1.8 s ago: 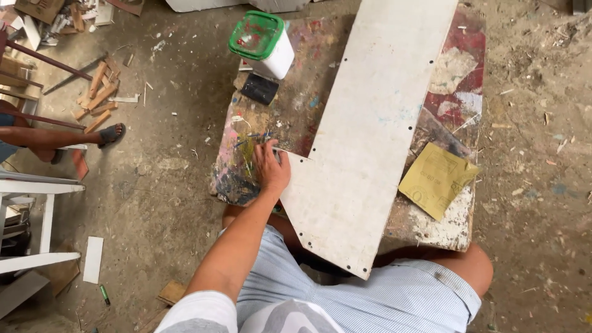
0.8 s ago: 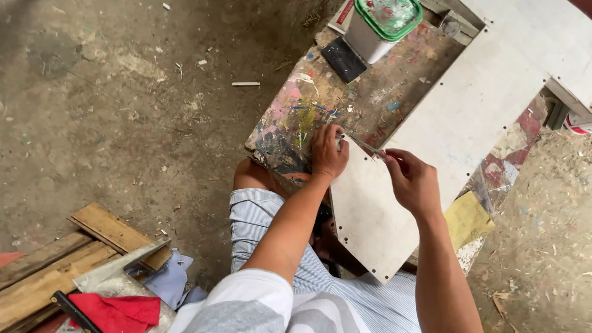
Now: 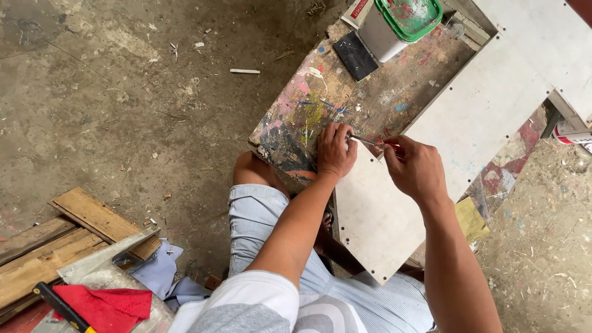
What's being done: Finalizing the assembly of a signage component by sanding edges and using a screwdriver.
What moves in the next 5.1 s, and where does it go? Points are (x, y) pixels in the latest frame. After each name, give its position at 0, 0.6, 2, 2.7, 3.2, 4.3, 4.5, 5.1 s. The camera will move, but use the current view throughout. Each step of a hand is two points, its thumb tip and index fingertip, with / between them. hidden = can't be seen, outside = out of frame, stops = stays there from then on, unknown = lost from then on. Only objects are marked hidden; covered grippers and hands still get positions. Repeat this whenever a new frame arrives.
red-handled screwdriver: (381, 145) (377, 131) (367, 124) (367, 124) (367, 124) (368, 132) (370, 133) (372, 123)
right hand: (388, 147)/(386, 143) (375, 130)/(371, 117) (369, 120)/(378, 121) (372, 125)/(379, 125) (387, 74)/(376, 76) (365, 116)/(384, 121) (372, 117)/(400, 140) (371, 128)/(374, 118)

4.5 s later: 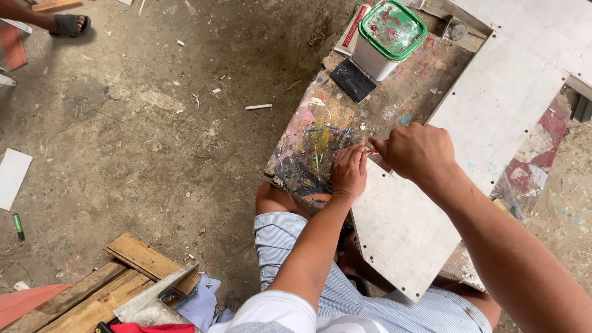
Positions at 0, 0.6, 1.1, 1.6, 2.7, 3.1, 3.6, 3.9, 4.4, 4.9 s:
red-handled screwdriver: (373, 152) (372, 143) (366, 149) (382, 151) (425, 177) stops
left hand: (367, 153)/(366, 150) (366, 152)/(365, 149) (359, 158)/(361, 152) (358, 158)/(360, 153) (355, 151)/(346, 152) (372, 150)/(345, 156) (363, 152)/(347, 155) (366, 158)/(354, 151) (363, 155)/(347, 154) (378, 150)/(362, 157)
right hand: (372, 137)/(403, 155) (372, 148)/(374, 137) (369, 144)/(380, 141) (392, 152)/(383, 145) (423, 191)/(430, 184) stops

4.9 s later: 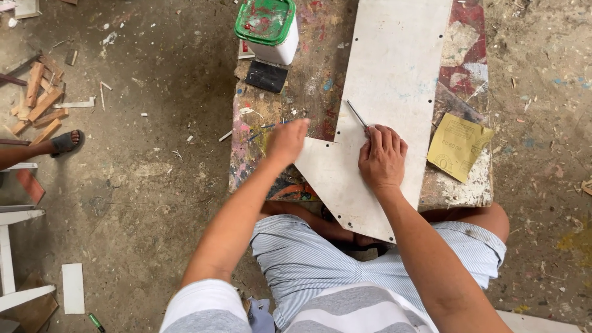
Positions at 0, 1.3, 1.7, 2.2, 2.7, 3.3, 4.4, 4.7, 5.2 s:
rectangular metal scraper blade: (454, 105) (454, 105) (454, 105) (452, 112) (459, 110) (495, 90) (334, 119) (330, 122) (321, 124)
yellow sandpaper sheet: (458, 146) (449, 141) (450, 151) (444, 155) stops
left hand: (311, 127)/(305, 140) (325, 152)/(300, 139) (324, 152)/(300, 138) (323, 153)/(299, 139) (317, 153)/(289, 142) (310, 152)/(287, 141) (301, 155)/(287, 143) stops
right hand: (369, 143)/(369, 133) (442, 148)/(460, 128) (466, 135)/(476, 126) (434, 129)/(470, 109) (474, 113)/(478, 116) (506, 107)/(519, 101) (326, 123)/(331, 125) (318, 132)/(326, 130) (314, 135)/(323, 135)

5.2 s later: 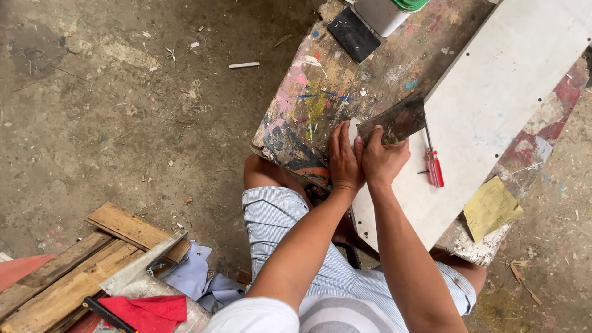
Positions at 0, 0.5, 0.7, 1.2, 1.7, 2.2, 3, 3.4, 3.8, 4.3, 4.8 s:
rectangular metal scraper blade: (393, 121) (394, 105) (391, 99) (369, 90) (405, 85) (381, 101) (390, 98) (399, 107) (401, 107) (397, 99) (399, 117)
left hand: (358, 138)/(348, 121) (360, 140)/(347, 119) (364, 144)/(345, 119) (365, 148)/(346, 118) (364, 146)/(348, 118) (363, 149)/(349, 119) (363, 150)/(348, 119) (361, 150)/(349, 120) stops
right hand: (381, 129)/(387, 133) (375, 117)/(383, 126) (377, 111)/(382, 121) (368, 101)/(372, 102) (415, 82)/(404, 38) (367, 121)/(360, 102) (364, 120)/(357, 111) (363, 121)/(362, 110) (367, 121)/(364, 108) (362, 120)/(358, 110) (364, 123)/(367, 113)

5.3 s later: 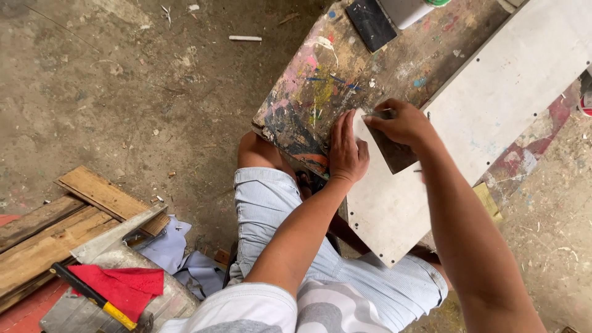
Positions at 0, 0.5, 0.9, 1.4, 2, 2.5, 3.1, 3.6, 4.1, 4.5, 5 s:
rectangular metal scraper blade: (395, 142) (418, 119) (406, 112) (401, 104) (395, 86) (405, 108) (400, 93) (377, 89) (408, 137) (391, 150) (406, 115)
left hand: (357, 141)/(354, 110) (357, 136)/(354, 112) (367, 132)/(357, 128) (366, 130)/(355, 136) (366, 132)/(356, 137) (363, 133)/(355, 137) (365, 133)/(357, 137) (364, 134)/(357, 139) (365, 133)/(357, 134) (368, 135)/(357, 139) (360, 137)/(356, 138)
right hand: (370, 118)/(379, 108) (423, 118)/(413, 119) (384, 119)/(389, 126) (384, 116)/(384, 123) (380, 110)/(382, 118) (380, 120)/(377, 128) (380, 111)/(380, 122) (376, 108)/(380, 109) (401, 145)/(410, 139) (381, 137)/(383, 117) (372, 118)/(381, 105)

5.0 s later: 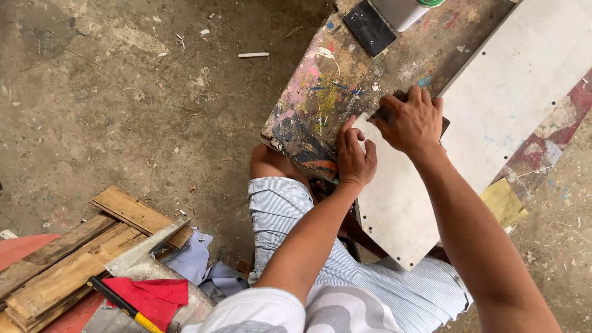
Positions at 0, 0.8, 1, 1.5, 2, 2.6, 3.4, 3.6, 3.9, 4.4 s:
rectangular metal scraper blade: (410, 115) (407, 133) (401, 139) (403, 141) (416, 139) (391, 147) (371, 144) (367, 145) (373, 148) (359, 147)
left hand: (366, 140)/(361, 141) (368, 148)/(361, 142) (366, 149)/(361, 143) (357, 137)/(362, 136) (409, 204)/(415, 196) (408, 214)/(425, 191) (406, 219)/(398, 203) (413, 219)/(396, 208) (413, 218)/(403, 202) (420, 222)/(410, 209)
right hand: (375, 120)/(384, 106) (371, 120)/(380, 112) (371, 120)/(381, 114) (392, 125)/(403, 105) (416, 120)/(417, 119) (376, 129)/(382, 131) (378, 130)/(379, 134) (377, 131)/(376, 137) (377, 132)/(378, 135) (372, 138)/(371, 138)

